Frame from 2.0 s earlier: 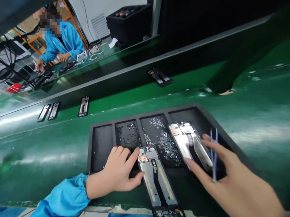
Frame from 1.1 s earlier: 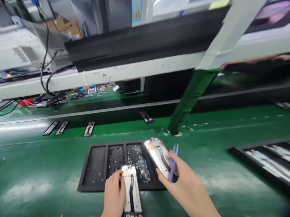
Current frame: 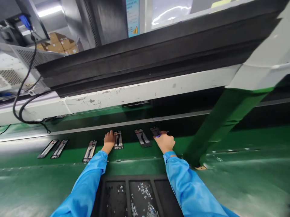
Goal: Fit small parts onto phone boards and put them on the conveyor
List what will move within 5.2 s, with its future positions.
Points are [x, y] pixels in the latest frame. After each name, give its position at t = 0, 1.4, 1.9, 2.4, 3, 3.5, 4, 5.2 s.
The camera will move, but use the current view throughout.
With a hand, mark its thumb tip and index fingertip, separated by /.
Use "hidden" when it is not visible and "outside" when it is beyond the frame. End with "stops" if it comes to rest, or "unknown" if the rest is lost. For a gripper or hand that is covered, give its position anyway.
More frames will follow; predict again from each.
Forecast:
phone board with black flex cable: [118, 140] [125, 145] stops
phone board with black flex cable: [157, 133] outside outside outside outside outside outside outside
purple tweezers: [162, 134] [143, 179] [144, 182] [145, 181] [139, 193] [139, 198] [144, 190] [137, 190]
left hand: [117, 134]/[113, 132] outside outside outside outside outside outside outside
right hand: [156, 134]/[161, 133] [137, 178]/[138, 190] [137, 185]/[138, 189] [137, 185]/[139, 190] [132, 195]/[129, 197] [132, 200]/[128, 203] [135, 190]/[132, 188] [130, 194]/[127, 199]

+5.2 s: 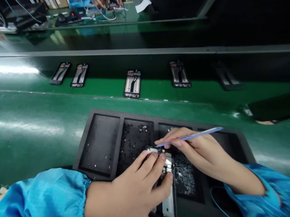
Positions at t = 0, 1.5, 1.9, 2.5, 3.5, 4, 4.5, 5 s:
phone board with black flex cable: [162, 181] [159, 179] [161, 181] [157, 185] [181, 75] [185, 74] stops
phone board with black flex cable: [133, 84] [133, 84] [133, 84] [148, 78] [149, 171] [152, 176] [154, 171] [157, 173]
purple tweezers: [189, 137] [183, 134] [228, 133] hidden hidden [221, 92] [196, 133] [190, 132]
left hand: [164, 213]/[170, 174] [166, 181]/[153, 148] [159, 187]/[148, 150] [164, 85]/[154, 75] [154, 187]/[137, 158] [152, 211]/[166, 198] [152, 197]/[178, 188] [158, 190]/[174, 180]
right hand: [171, 139]/[162, 143] [169, 135]/[163, 141] [208, 134]/[189, 127] outside/[193, 199] [181, 79]/[192, 67] [228, 71]/[183, 88] [175, 133]/[173, 137] [172, 131]/[171, 142]

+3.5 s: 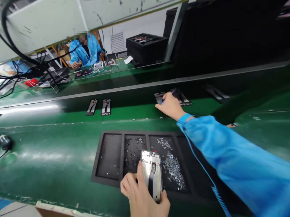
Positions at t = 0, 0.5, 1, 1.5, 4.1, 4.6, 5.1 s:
phone board with black flex cable: [162, 100] [191, 98] stops
phone board with black flex cable: [151, 177] [153, 179] [154, 175] [155, 174] [148, 102] [157, 103] [157, 103]
phone board with black flex cable: [106, 107] [106, 107] [106, 107] [106, 107] [106, 107] [133, 98] [153, 166]
purple tweezers: hidden [177, 112] [172, 139] [170, 139] [208, 123] [204, 124] [201, 124]
left hand: [156, 188]/[138, 162] [155, 205]/[161, 190] [154, 195]/[169, 182] [156, 186]/[165, 175] [157, 109]/[152, 96] [135, 103]/[128, 100] [152, 176]/[136, 150]
right hand: [159, 105]/[163, 98] [172, 103]/[159, 111] [159, 140]/[160, 144] [158, 140]/[161, 149] [193, 118]/[185, 127] unknown

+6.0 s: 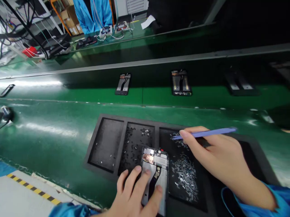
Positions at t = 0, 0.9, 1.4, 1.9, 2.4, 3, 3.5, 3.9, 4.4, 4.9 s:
phone board with black flex cable: [154, 180] [159, 176] [160, 177] [156, 177] [149, 178] [154, 181] [157, 182] stops
purple tweezers: [204, 134] [156, 135] [151, 139] [151, 140] [182, 141] [177, 146] [185, 138] [193, 143] [189, 144] [194, 145]
left hand: [156, 198]/[159, 188] [154, 201]/[163, 195] [157, 198]/[161, 190] [155, 197]/[159, 188] [143, 161]/[145, 157] [148, 157]/[146, 151] [146, 155]/[148, 150] [146, 155]/[150, 149] [147, 154]/[148, 149] [148, 154]/[149, 150]
right hand: [181, 133]/[181, 137] [141, 138]/[140, 139] [139, 144]/[137, 144] [138, 144]/[137, 144] [162, 135]/[167, 134] [161, 138]/[169, 146] [170, 133]/[181, 138] [174, 137]/[187, 144] [173, 140]/[184, 145] [174, 140]/[183, 144]

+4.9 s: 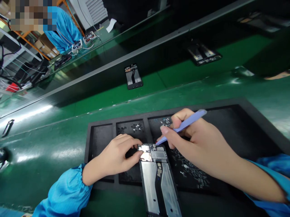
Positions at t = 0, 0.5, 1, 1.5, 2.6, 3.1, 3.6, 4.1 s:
phone board with black flex cable: [158, 181] [158, 180] [157, 179] [158, 180] [160, 181] [157, 179] [154, 177] [158, 181]
purple tweezers: [181, 127] [170, 135] [169, 134] [170, 130] [176, 130] [175, 127] [174, 123] [173, 128]
left hand: [142, 152]/[143, 147] [143, 151]/[142, 147] [144, 152]/[143, 146] [143, 156]/[145, 149] [139, 145]/[143, 147] unknown
right hand: [161, 128]/[171, 130] [151, 137]/[153, 143] [151, 136]/[153, 144] [151, 132]/[154, 138] [161, 131]/[158, 134] unknown

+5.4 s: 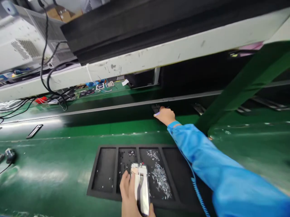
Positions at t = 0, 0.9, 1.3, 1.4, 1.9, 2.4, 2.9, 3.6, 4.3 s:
phone board with black flex cable: [141, 188] [124, 116] [132, 120] stops
phone board with black flex cable: [158, 110] [143, 180] [144, 185] [144, 187] [146, 192] [145, 186] [144, 187] [145, 191] [144, 190]
purple tweezers: [157, 114] [175, 150] [172, 152] [172, 154] [171, 154] [167, 150] [166, 151] [168, 161] [167, 187]
left hand: [136, 199]/[127, 170] [131, 118]/[126, 111] unknown
right hand: [154, 116]/[159, 113] [164, 143]/[164, 150] [161, 154]/[159, 157] [161, 153]/[160, 157] [159, 155]/[157, 157] [157, 148]/[164, 161] [155, 151]/[163, 162] [158, 162]/[160, 164] [159, 181]/[153, 177]

